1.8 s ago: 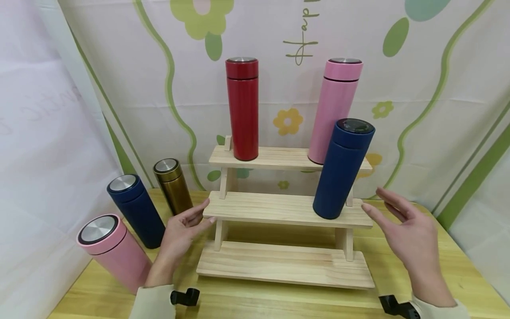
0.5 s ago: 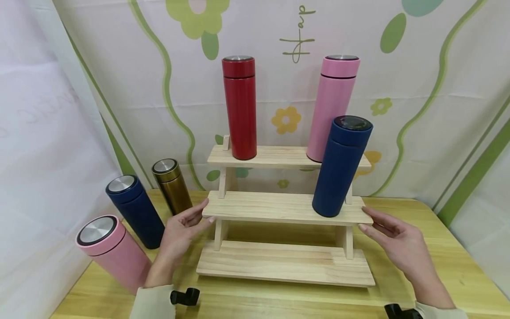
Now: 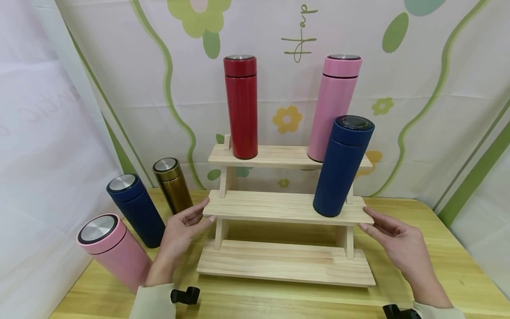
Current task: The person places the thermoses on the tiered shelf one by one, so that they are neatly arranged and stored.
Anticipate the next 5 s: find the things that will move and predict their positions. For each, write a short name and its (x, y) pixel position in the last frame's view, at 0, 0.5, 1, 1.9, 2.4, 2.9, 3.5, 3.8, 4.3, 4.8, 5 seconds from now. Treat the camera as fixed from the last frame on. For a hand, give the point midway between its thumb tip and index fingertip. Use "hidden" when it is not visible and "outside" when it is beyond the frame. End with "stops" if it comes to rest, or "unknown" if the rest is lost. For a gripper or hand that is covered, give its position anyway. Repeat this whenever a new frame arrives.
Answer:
pink thermos: (120, 254) (120, 254) (120, 254) (120, 254) (120, 255) (119, 254) (120, 255) (120, 254) (120, 255) (127, 246) (134, 240)
left hand: (210, 209) (209, 207) (193, 193) (92, 220) (116, 229) (130, 242) (132, 245) (131, 245) (131, 245) (138, 236) (147, 231)

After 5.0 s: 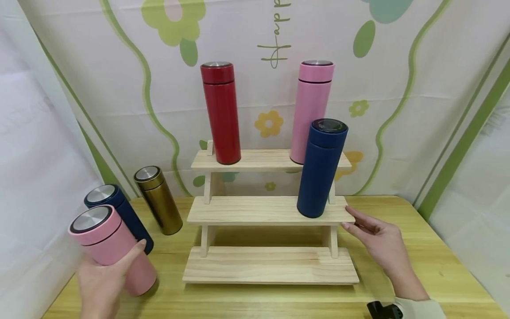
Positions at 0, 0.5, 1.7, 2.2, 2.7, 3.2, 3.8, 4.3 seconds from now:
pink thermos: (115, 251) (138, 227) (201, 177) (214, 173) stops
left hand: (129, 241) (156, 220) (214, 173) (225, 167) (226, 163) (223, 166) (216, 171) (185, 176)

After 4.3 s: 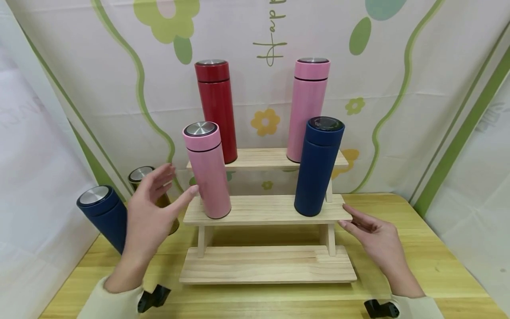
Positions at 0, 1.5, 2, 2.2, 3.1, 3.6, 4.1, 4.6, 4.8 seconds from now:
navy thermos with silver top: (112, 222) (114, 224) (114, 223) (115, 223) (116, 224) (123, 223) (132, 222) (143, 223) (145, 224)
left hand: (180, 176) (111, 219) (122, 225) (121, 226) (122, 227) (130, 226) (142, 227) (151, 228) (154, 228)

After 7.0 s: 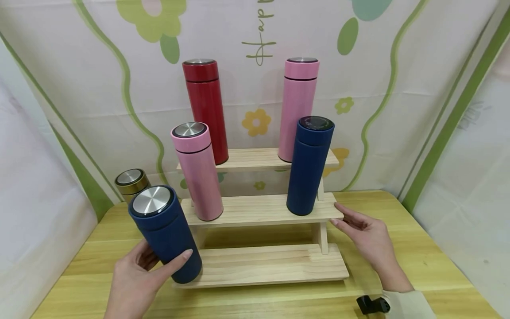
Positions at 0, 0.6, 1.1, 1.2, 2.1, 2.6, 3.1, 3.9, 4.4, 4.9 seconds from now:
navy thermos with silver top: (168, 235) (181, 234) (196, 233) (199, 233) (223, 231) (233, 229) (244, 227) (276, 231) (290, 229) (302, 231)
left hand: (176, 241) (188, 240) (205, 239) (209, 238) (232, 235) (242, 235) (253, 234) (285, 238) (299, 237) (312, 236)

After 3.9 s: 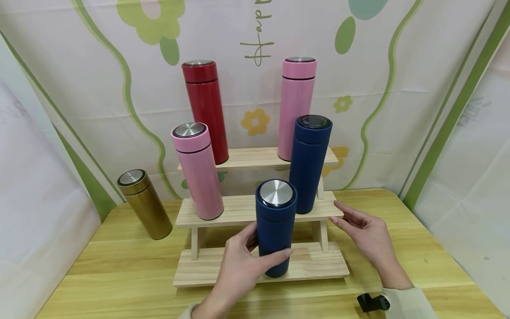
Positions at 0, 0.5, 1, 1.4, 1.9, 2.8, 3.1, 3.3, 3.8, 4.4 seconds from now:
navy thermos with silver top: (276, 229) (289, 227) (302, 229) (307, 229) (305, 229) stops
left hand: (285, 236) (298, 234) (311, 234) (314, 233) (313, 233) (307, 233) (306, 233) (306, 234) (297, 237) (255, 237)

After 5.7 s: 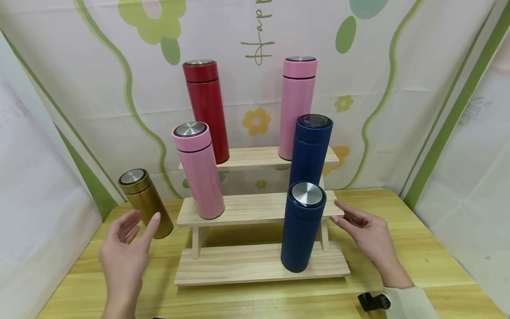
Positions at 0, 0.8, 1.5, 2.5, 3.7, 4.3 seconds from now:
gold thermos: (147, 204) (146, 203) (147, 203) (147, 204) (141, 209) (136, 213)

